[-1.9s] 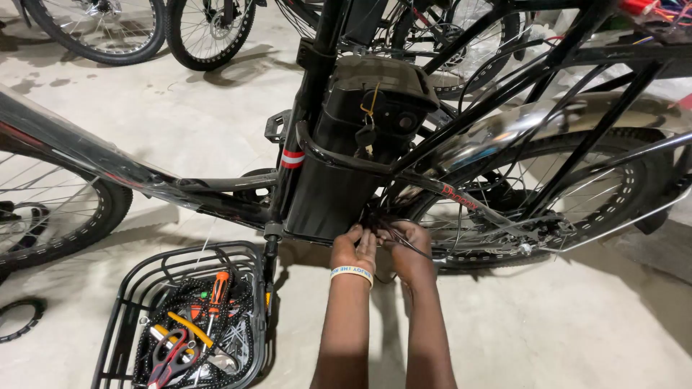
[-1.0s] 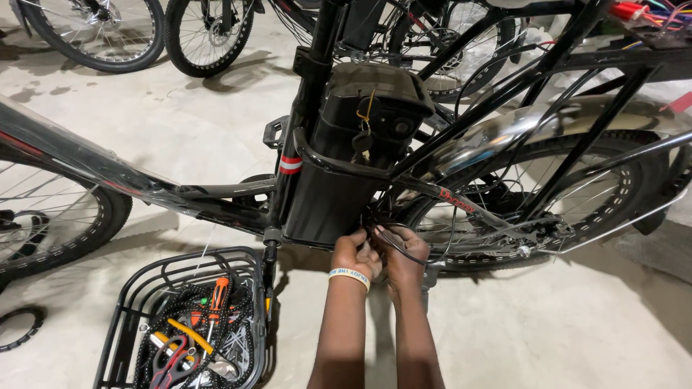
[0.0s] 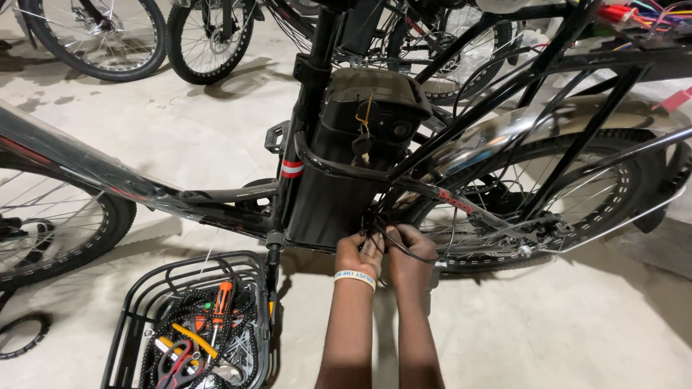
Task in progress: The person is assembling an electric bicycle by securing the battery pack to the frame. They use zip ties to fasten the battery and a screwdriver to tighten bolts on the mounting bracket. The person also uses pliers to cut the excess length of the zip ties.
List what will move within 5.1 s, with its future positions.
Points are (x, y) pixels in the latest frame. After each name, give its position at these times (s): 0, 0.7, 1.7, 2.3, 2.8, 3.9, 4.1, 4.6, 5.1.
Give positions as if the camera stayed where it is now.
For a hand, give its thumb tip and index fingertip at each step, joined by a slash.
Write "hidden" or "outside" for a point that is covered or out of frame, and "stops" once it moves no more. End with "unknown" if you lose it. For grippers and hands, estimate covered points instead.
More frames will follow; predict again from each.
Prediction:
left hand: (365, 232)/(365, 233) (367, 236)/(359, 238) (363, 233)/(358, 231) (355, 232)/(353, 234) (359, 236)/(354, 237) (351, 246)/(353, 239) stops
right hand: (390, 229)/(392, 227) (380, 239)/(385, 240) (367, 244)/(368, 236) (365, 243)/(367, 236) (371, 245)/(369, 240) (366, 230)/(371, 232) (365, 231)/(371, 234) (368, 227)/(364, 234) (374, 232)/(374, 232)

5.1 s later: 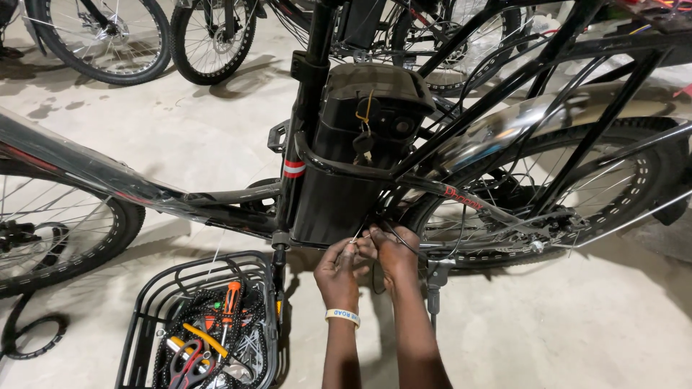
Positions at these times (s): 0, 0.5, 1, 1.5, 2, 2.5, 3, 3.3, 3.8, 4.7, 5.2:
white zip tie: (357, 234) (356, 233) (356, 233) (358, 233) (359, 233) (366, 235) (366, 238) (363, 237) (363, 238) (363, 249) (365, 243)
left hand: (349, 249)/(353, 241) (350, 245)/(350, 237) (350, 245)/(350, 236) (351, 244)/(350, 236) (357, 241)/(354, 234) (359, 239)/(362, 235) (359, 235)/(363, 232) (354, 240)/(358, 254) (357, 251)/(366, 258) (356, 265)/(362, 275) (354, 254)/(357, 258)
right hand: (375, 231)/(375, 231) (375, 230)/(376, 232) (376, 229)/(377, 231) (378, 228)/(379, 231) (377, 229)/(382, 230) (380, 232)/(388, 232) (381, 233)/(388, 233) (376, 232)/(383, 233) (357, 247)/(362, 235) (366, 228)/(374, 229) (385, 223)/(386, 221)

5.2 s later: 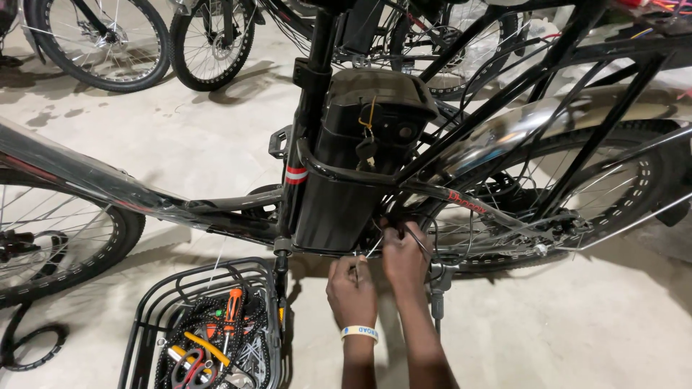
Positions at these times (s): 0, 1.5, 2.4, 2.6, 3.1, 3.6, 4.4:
thin black cable: (416, 240) (401, 252) (405, 253) (417, 259) (419, 263) (418, 262) (408, 254)
left hand: (362, 262)/(364, 266) (345, 267)/(352, 266) (360, 259)/(362, 265) (355, 258)/(360, 263) (346, 261)/(352, 266) (353, 263)/(355, 262) (365, 254)/(374, 249)
right hand: (392, 230)/(393, 229) (377, 247)/(378, 247) (377, 241)/(368, 247) (391, 244)/(387, 248) (433, 281)/(429, 292) (431, 282)/(440, 281) (381, 246)/(383, 242)

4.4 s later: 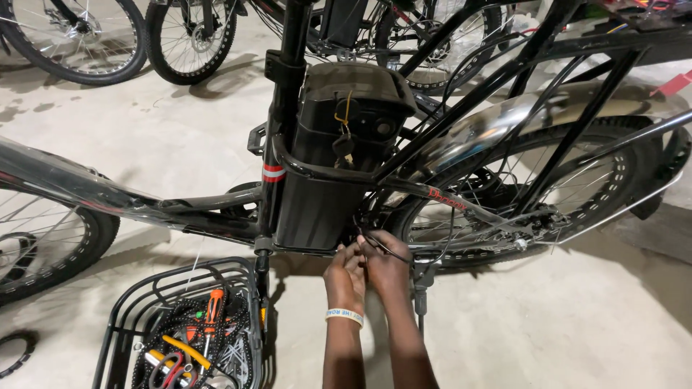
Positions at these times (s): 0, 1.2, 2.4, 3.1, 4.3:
white zip tie: hidden (366, 238) (361, 253) (353, 250) hidden
thin black cable: (387, 250) (386, 239) (396, 237) (393, 244) (394, 244)
left hand: (345, 251)/(354, 245) (363, 237)/(367, 238) (355, 239)/(358, 240) (367, 236)/(366, 239) (357, 251)/(360, 240)
right hand: (361, 242)/(363, 238) (375, 261)/(370, 261) (373, 227)/(371, 232) (371, 231)/(373, 233) (374, 233)/(371, 238)

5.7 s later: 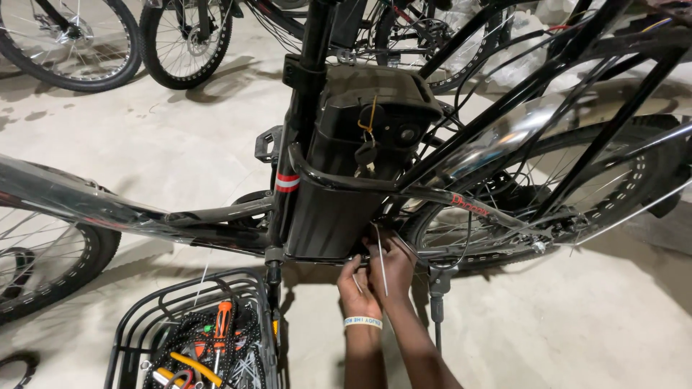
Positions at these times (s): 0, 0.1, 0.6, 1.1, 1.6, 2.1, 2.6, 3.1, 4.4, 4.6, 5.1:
white zip tie: (382, 257) (378, 257) (378, 255) (375, 258) (366, 256) (373, 260) (383, 252) (383, 260) (376, 267) (374, 269) (377, 261)
thin black cable: (402, 247) (402, 243) (409, 248) (406, 248) (399, 247) (406, 245) (407, 257) (409, 269) (437, 261) (441, 262) (404, 282)
left hand: (355, 261)/(354, 264) (356, 258)/(360, 257) (352, 254)/(365, 245) (352, 256)/(366, 250) (351, 259)/(350, 261) (355, 253)/(358, 256) (360, 250)/(367, 250) (361, 248)/(364, 246) (357, 252)/(362, 246) (357, 252)/(366, 238) (366, 249)/(359, 248)
right hand: (373, 244)/(378, 248) (375, 242)/(372, 240) (387, 262)/(390, 242) (374, 260)/(381, 243) (372, 258)/(375, 243) (376, 242)/(372, 234) (392, 240)/(378, 259) (396, 204)/(384, 210) (391, 228)/(378, 220) (395, 222)/(391, 214) (399, 213)/(394, 207)

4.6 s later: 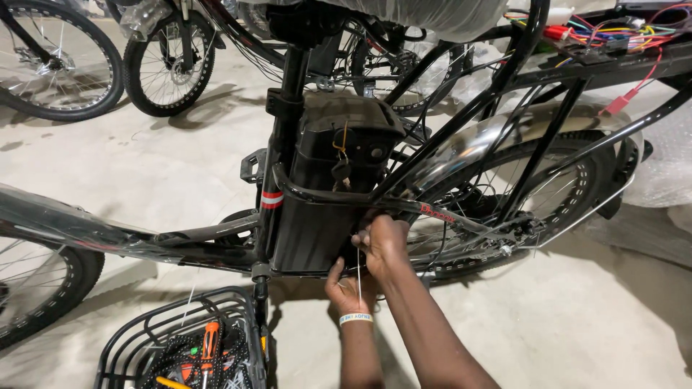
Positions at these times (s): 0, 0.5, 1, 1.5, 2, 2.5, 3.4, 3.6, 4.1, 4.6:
white zip tie: (359, 276) (362, 268) (362, 250) hidden hidden hidden hidden hidden hidden hidden
thin black cable: (419, 264) (386, 285) (397, 268) (410, 249) (410, 249) (410, 249) hidden hidden hidden hidden
left hand: (342, 261)/(350, 247) (351, 258)/(344, 258) (354, 247)/(359, 252) (347, 245)/(354, 249) (346, 245)/(355, 247) (359, 242)/(368, 243) (363, 246)/(364, 246) (369, 250)/(369, 250) (373, 245)/(372, 245) (360, 245)/(359, 246)
right hand: (376, 229)/(372, 223) (379, 220)/(374, 216) (366, 250)/(372, 243) (366, 244)/(364, 244) (366, 246)/(365, 248) (376, 242)/(378, 252) (376, 242)/(382, 251) (378, 244)/(384, 255) (376, 249)/(379, 264) (373, 257)/(372, 257)

